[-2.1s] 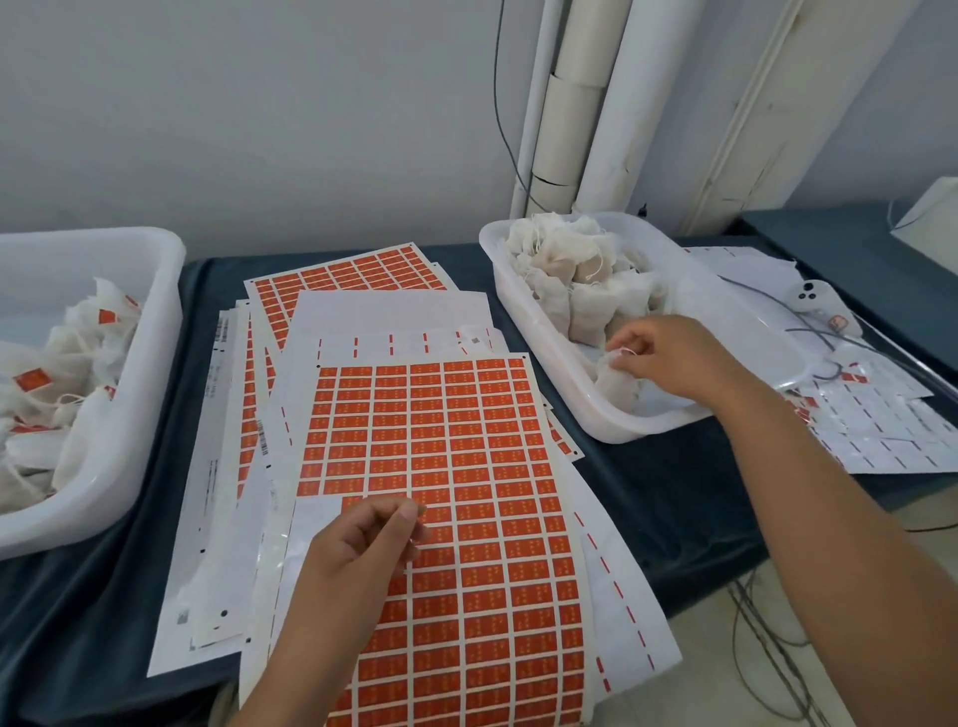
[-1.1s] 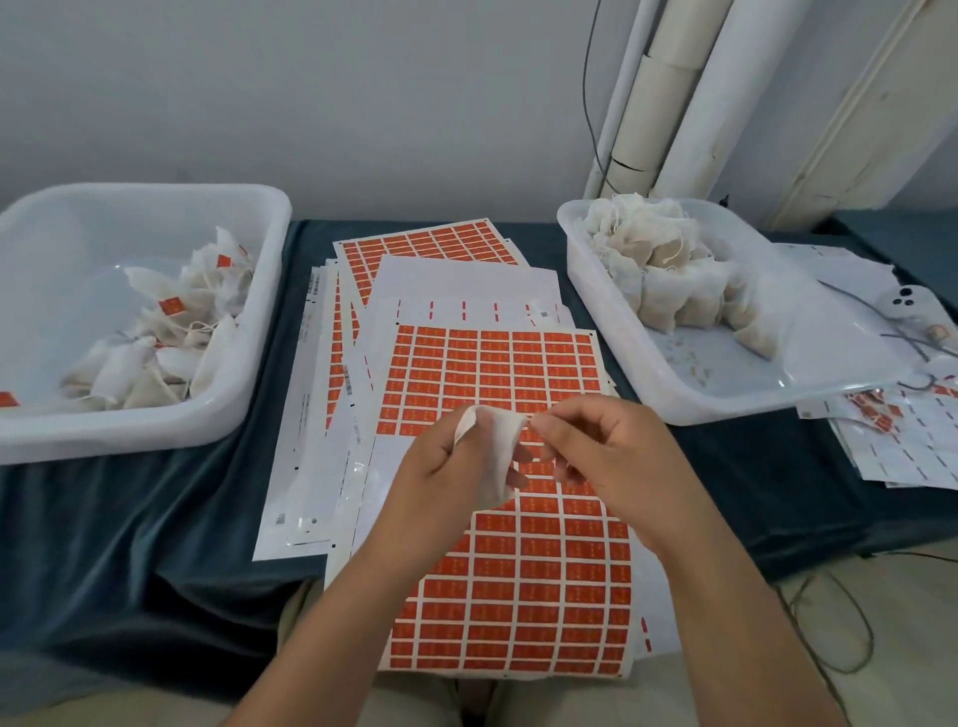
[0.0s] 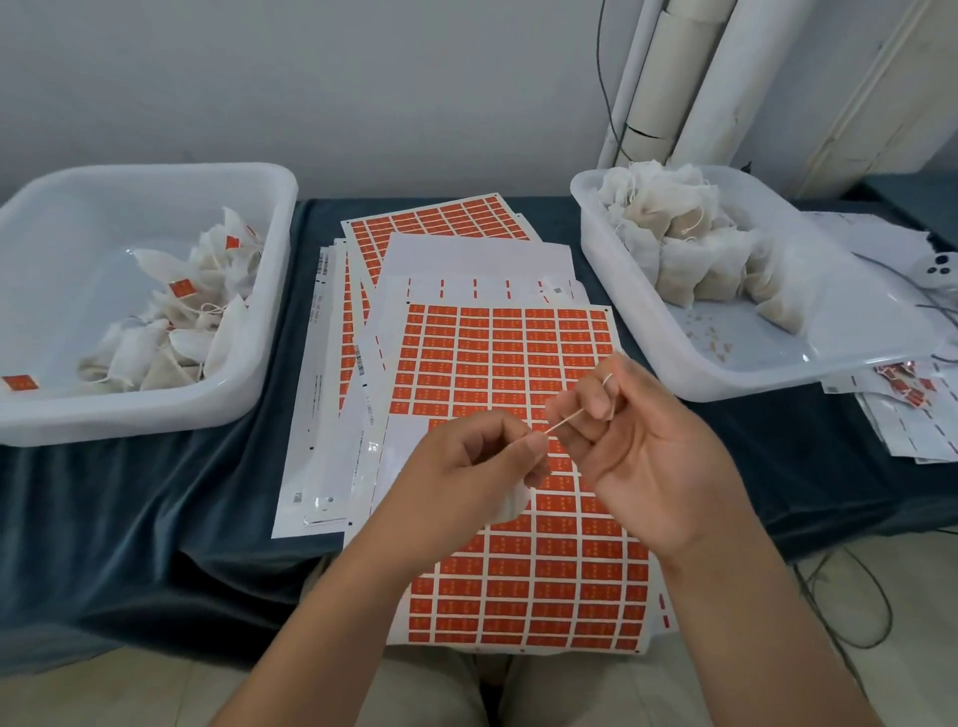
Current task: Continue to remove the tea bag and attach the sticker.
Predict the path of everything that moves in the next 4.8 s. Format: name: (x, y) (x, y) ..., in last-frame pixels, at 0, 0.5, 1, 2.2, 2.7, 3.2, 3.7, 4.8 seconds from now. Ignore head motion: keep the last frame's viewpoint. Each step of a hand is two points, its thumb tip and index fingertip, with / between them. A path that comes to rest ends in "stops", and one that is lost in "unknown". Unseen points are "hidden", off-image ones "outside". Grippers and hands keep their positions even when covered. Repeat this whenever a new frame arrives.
white tea bag: (509, 501) (556, 511) (533, 513) hidden (503, 447) (489, 475) (513, 484) (520, 484)
sheet of orange stickers: (509, 465) (501, 469) (500, 448) (500, 468) (485, 479) (499, 497) stops
small orange sticker: hidden hidden hidden (413, 397) (456, 366) (462, 374) (449, 386) (507, 426)
left hand: (535, 424)/(547, 455) (371, 368)/(393, 379) (395, 394)/(402, 390) (405, 399)/(400, 428) (381, 397)/(391, 401) (463, 382)/(479, 405) (442, 388)/(457, 410) (503, 429)/(523, 443)
right hand: (604, 361)/(604, 397) (551, 367)/(530, 380) (457, 385)/(481, 382) (406, 397)/(420, 404) (468, 352)/(460, 380) (482, 367)/(470, 397) (509, 389)/(475, 385) (498, 383)/(486, 396)

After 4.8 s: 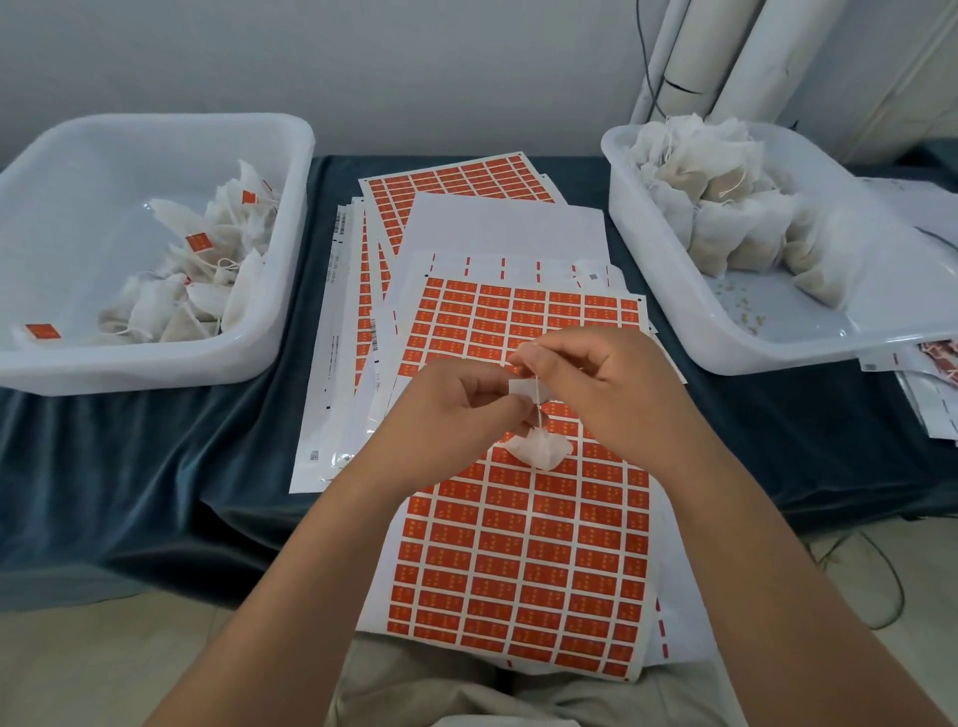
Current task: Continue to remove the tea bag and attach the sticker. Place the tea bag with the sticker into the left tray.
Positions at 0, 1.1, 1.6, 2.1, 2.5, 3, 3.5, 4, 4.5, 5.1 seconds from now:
white tea bag: (539, 448) (545, 465) (532, 462) (512, 458) (514, 458) (517, 463) (518, 469) (520, 469) (468, 505) (145, 226)
small orange sticker: (527, 390) (532, 388) (531, 399) (539, 394) (537, 387) (537, 388) (534, 396) (538, 394) (373, 268) (129, 81)
left hand: (523, 393)/(543, 408) (517, 381)/(545, 400) (537, 384)/(544, 424) (536, 372)/(548, 400) (529, 363)/(544, 391) (522, 371)/(548, 383) (522, 379)/(540, 401) (525, 382)/(546, 388) (536, 382)/(536, 405) (102, 35)/(123, 98)
right hand: (520, 344)/(507, 357) (543, 336)/(526, 339) (531, 350)/(516, 358) (595, 315)/(516, 342) (533, 379)/(525, 396) (537, 385)/(525, 398) (538, 391)/(528, 415) (545, 390)/(528, 407) (609, 344)/(587, 387) (583, 376)/(572, 399)

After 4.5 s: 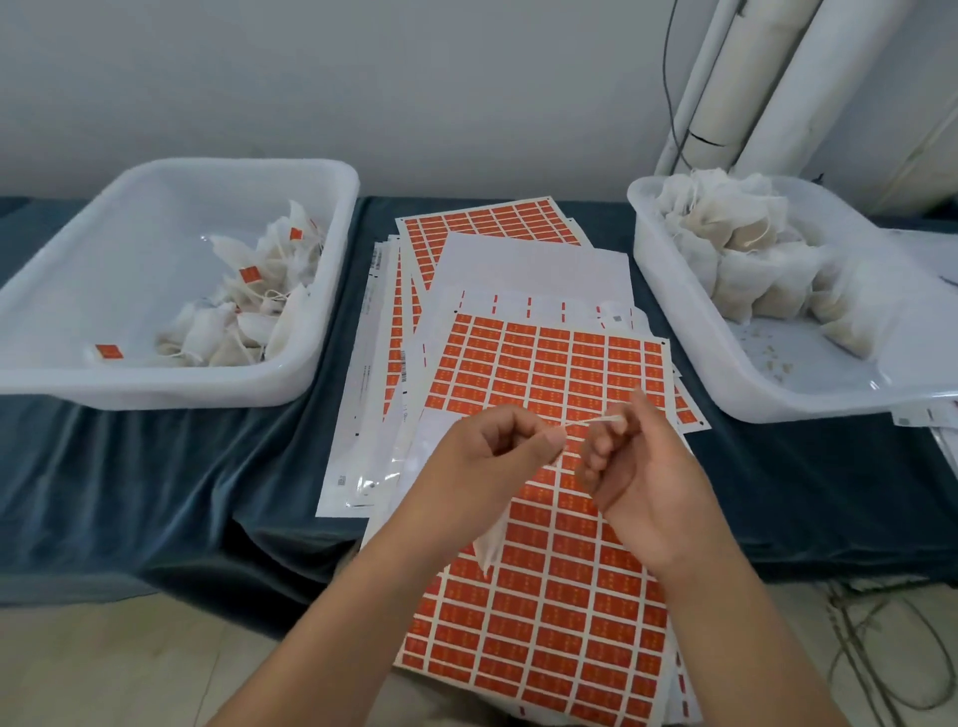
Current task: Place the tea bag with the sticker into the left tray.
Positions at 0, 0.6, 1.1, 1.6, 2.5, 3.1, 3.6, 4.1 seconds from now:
white tea bag: (489, 540) (212, 263) hidden hidden hidden hidden hidden hidden
white tea bag: hidden hidden hidden hidden (742, 270) (613, 444) (547, 454) (543, 469)
small orange sticker: (412, 308) (213, 141) hidden hidden hidden hidden hidden hidden
left hand: (561, 422)/(560, 445) (195, 104)/(206, 155) (273, 185)/(286, 205) (550, 477)/(528, 437) (561, 482)/(539, 429) (631, 508)/(627, 379) (546, 401)/(543, 402) (594, 435)/(586, 425)
right hand: (633, 388)/(611, 429) (606, 417)/(594, 440) (575, 415)/(559, 437) (708, 264)/(698, 274) (753, 246)/(761, 251) (605, 397)/(605, 403) (596, 421)/(580, 395) (585, 427)/(573, 428)

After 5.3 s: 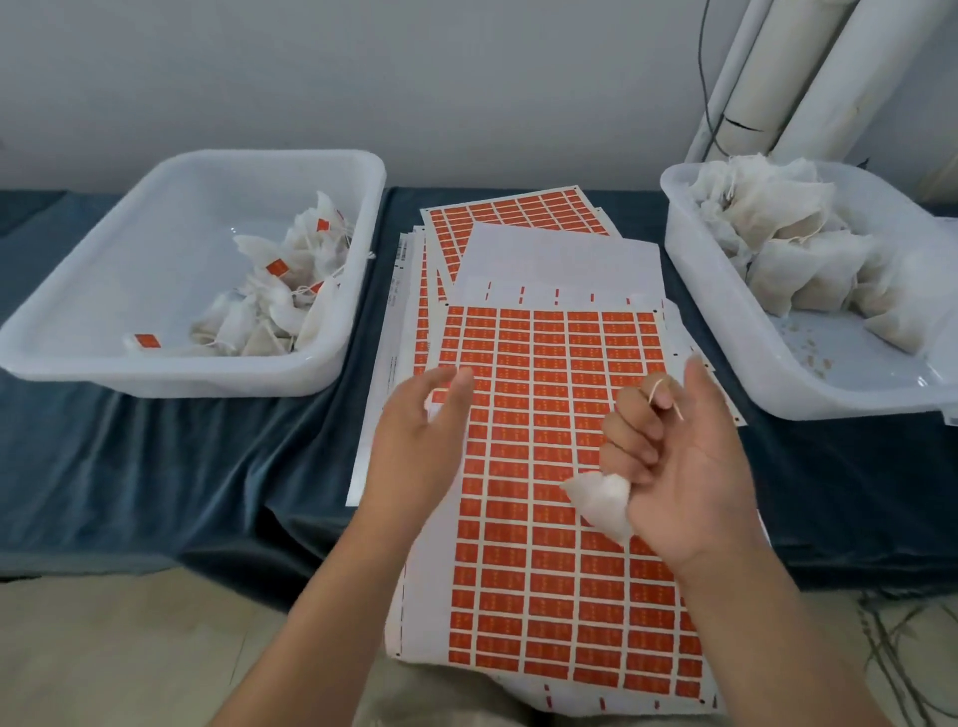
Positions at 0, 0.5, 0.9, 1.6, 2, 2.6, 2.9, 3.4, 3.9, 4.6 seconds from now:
white tea bag: (602, 502) (593, 505) (587, 492) (576, 470) (570, 458) (572, 476) (584, 462) (585, 488) (586, 491) (566, 508)
sheet of orange stickers: (551, 487) (544, 474) (554, 458) (545, 465) (534, 475) (547, 490) stops
small orange sticker: hidden hidden (463, 383) (482, 380) (548, 358) (510, 372) (553, 395) (577, 420) stops
left hand: (467, 356)/(471, 361) (451, 385)/(428, 367) (445, 399)/(441, 361) (443, 393)/(423, 349) (449, 377)/(423, 349) (512, 365)/(524, 372) (560, 386)/(568, 395) (568, 413)/(599, 412) (575, 425)/(600, 426) (551, 398)/(595, 427)
right hand: (679, 355)/(656, 408) (568, 381)/(563, 381) (454, 402)/(455, 372) (482, 374)/(472, 376) (564, 355)/(568, 383) (594, 377)/(563, 397) (596, 380)/(558, 373) (592, 382)/(548, 372) (577, 377)/(549, 380) (596, 375)/(565, 367)

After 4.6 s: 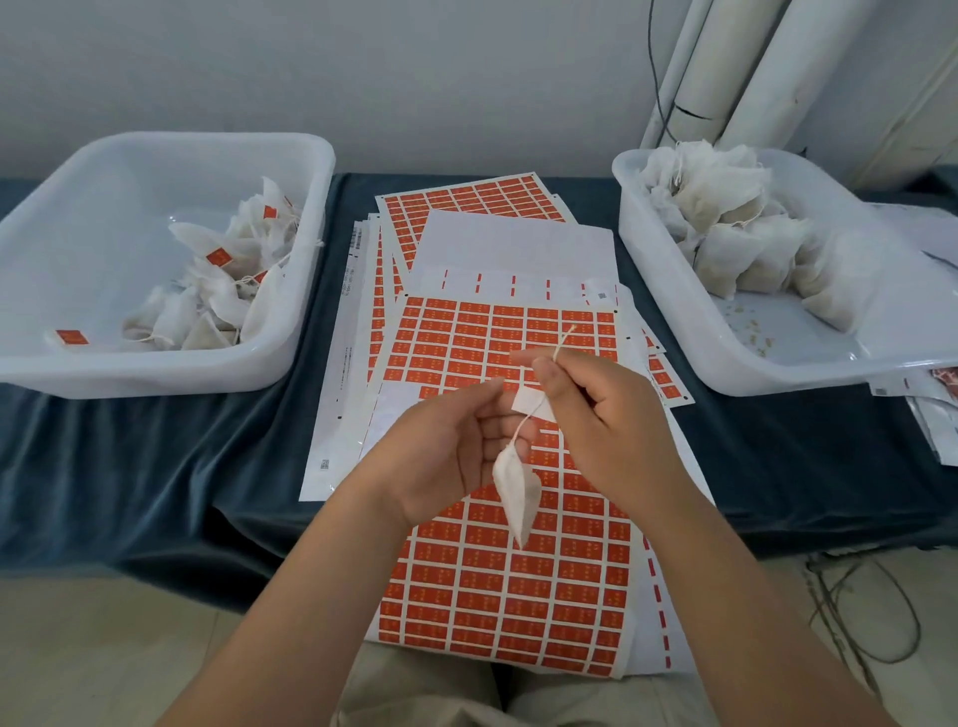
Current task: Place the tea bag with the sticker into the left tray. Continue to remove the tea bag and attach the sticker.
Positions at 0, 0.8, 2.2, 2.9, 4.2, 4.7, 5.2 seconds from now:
white tea bag: (516, 490) (500, 508) (491, 482) (478, 484) hidden hidden hidden
small orange sticker: (533, 403) (527, 412) (519, 401) (510, 406) hidden hidden hidden
left hand: (503, 382)/(545, 409) (535, 412)/(539, 427) (506, 385)/(525, 392) (501, 392)/(516, 401) (382, 251)/(388, 267) (528, 423)/(524, 416) (526, 423)/(523, 418)
right hand: (542, 357)/(514, 351) (528, 363)/(499, 363) (534, 388)/(516, 404) (520, 401)/(512, 417) (516, 410)/(509, 437) (700, 221)/(689, 224) (752, 203)/(754, 215)

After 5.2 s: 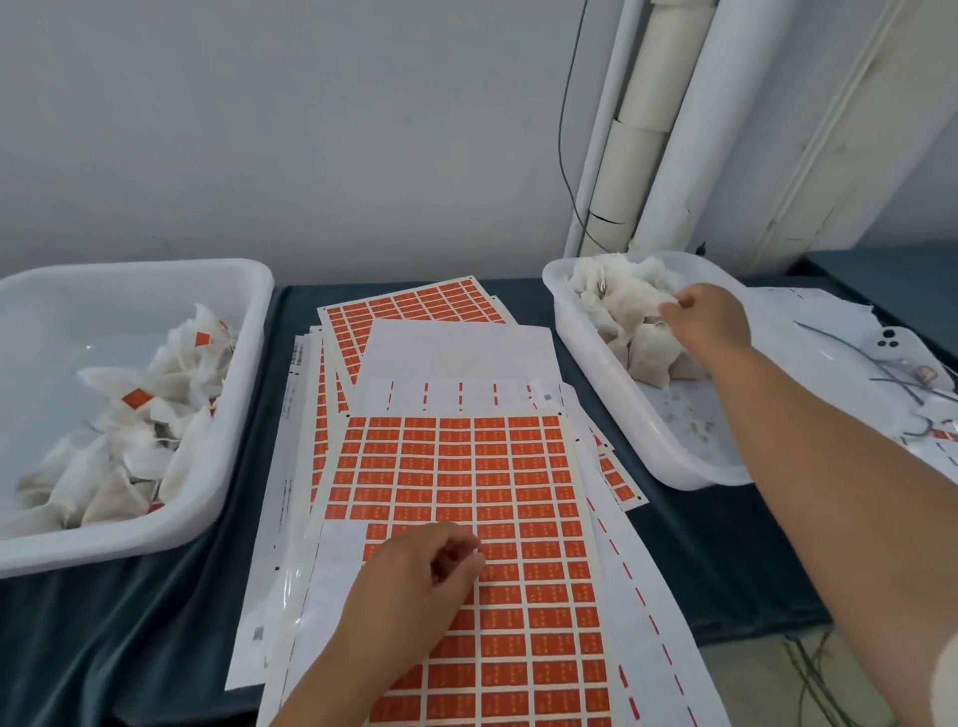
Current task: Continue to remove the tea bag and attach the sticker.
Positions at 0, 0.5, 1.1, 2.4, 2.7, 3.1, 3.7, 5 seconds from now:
white tea bag: (654, 345) (654, 333) (464, 593) (483, 634) (493, 631) (489, 636) hidden hidden
sheet of orange stickers: (452, 588) (452, 588) (452, 588) (452, 588) (457, 612) (458, 608) (460, 585) (454, 610)
small orange sticker: hidden hidden hidden hidden hidden hidden (366, 512) (403, 512)
left hand: (484, 552)/(480, 546) (489, 550)/(482, 548) (462, 537)/(475, 561) (380, 537)/(409, 532) (317, 470)/(333, 488) (307, 468)/(322, 493) (342, 515)/(340, 500) (328, 527)/(341, 519)
right hand: (668, 307)/(672, 316) (685, 291)/(680, 313) (495, 548)/(478, 558) (556, 495)/(547, 558) (529, 491)/(526, 555) (497, 501)/(498, 564) (389, 521)/(381, 505) (413, 504)/(402, 520)

